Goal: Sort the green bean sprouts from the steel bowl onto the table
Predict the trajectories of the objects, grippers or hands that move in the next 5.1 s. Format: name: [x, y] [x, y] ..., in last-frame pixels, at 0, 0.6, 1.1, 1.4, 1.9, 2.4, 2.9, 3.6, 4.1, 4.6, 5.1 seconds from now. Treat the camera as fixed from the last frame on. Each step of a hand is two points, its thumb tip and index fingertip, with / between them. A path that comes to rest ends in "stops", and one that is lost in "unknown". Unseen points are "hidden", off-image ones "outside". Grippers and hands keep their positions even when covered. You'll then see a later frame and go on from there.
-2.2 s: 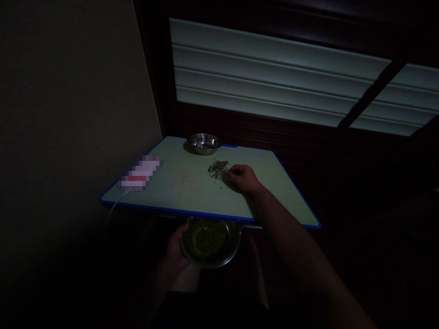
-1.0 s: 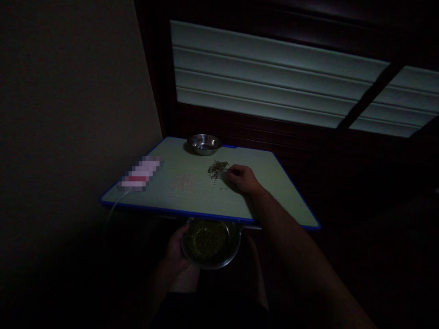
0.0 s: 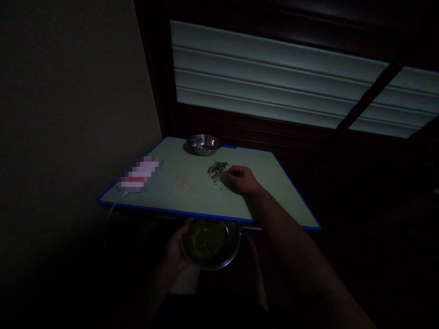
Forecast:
clear plastic scraper: [222, 175] [218, 178] [215, 185] [213, 192] [229, 183] [224, 190] [213, 198] [204, 206] [208, 199] [231, 172] [225, 173]
right hand: [226, 175]/[225, 176] [222, 178]/[223, 178] [220, 187]/[220, 185] [219, 194]/[219, 191] [234, 187]/[235, 181] [230, 194]/[231, 190] [220, 202]/[220, 196] [210, 210]/[211, 204] [217, 203]/[218, 197] [237, 174]/[237, 171] [231, 177]/[232, 175]

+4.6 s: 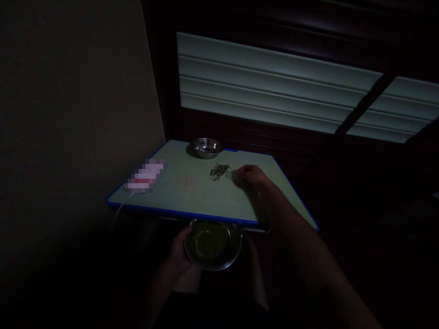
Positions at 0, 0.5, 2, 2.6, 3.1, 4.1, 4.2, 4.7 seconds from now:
clear plastic scraper: [233, 175] [227, 175] [204, 182] [229, 168] [224, 175] [227, 174] [225, 175] [222, 180]
right hand: [238, 176]/[238, 173] [232, 179]/[233, 177] [207, 182]/[209, 182] [232, 174]/[234, 169] [229, 177]/[228, 178] [230, 177]/[231, 179] [229, 177]/[231, 178] [227, 182]/[229, 182]

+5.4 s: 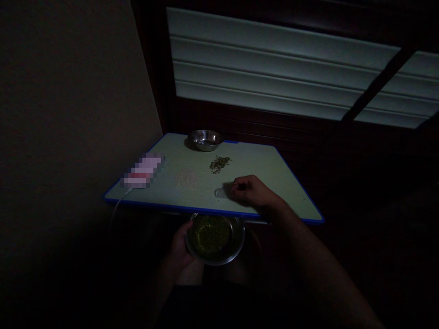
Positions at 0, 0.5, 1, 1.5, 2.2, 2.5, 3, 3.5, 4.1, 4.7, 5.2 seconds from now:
clear plastic scraper: [223, 192] [220, 193] [217, 194] [215, 197] [230, 158] [231, 163] [229, 164] stops
right hand: [231, 192]/[234, 194] [229, 198]/[231, 199] [227, 200]/[229, 202] [225, 199]/[228, 202] [235, 161]/[236, 160] [235, 168]/[234, 167] [233, 169]/[232, 168] stops

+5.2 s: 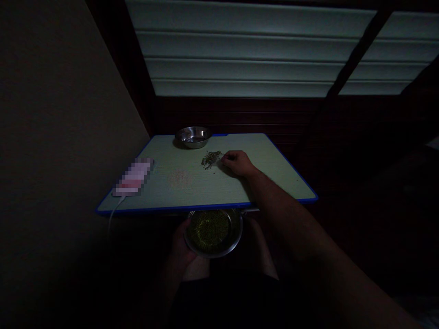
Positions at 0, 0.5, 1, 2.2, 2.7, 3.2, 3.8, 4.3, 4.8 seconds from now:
clear plastic scraper: [219, 160] [219, 160] [219, 160] [218, 162] [217, 162] [215, 166] [213, 169] [216, 165] [217, 163]
right hand: [223, 160]/[223, 163] [223, 161]/[223, 163] [224, 161]/[224, 163] [223, 162]/[221, 162] [223, 165]/[222, 165] [221, 167]/[223, 167] [220, 169]/[222, 170] [221, 165]/[222, 167] [223, 163]/[221, 164]

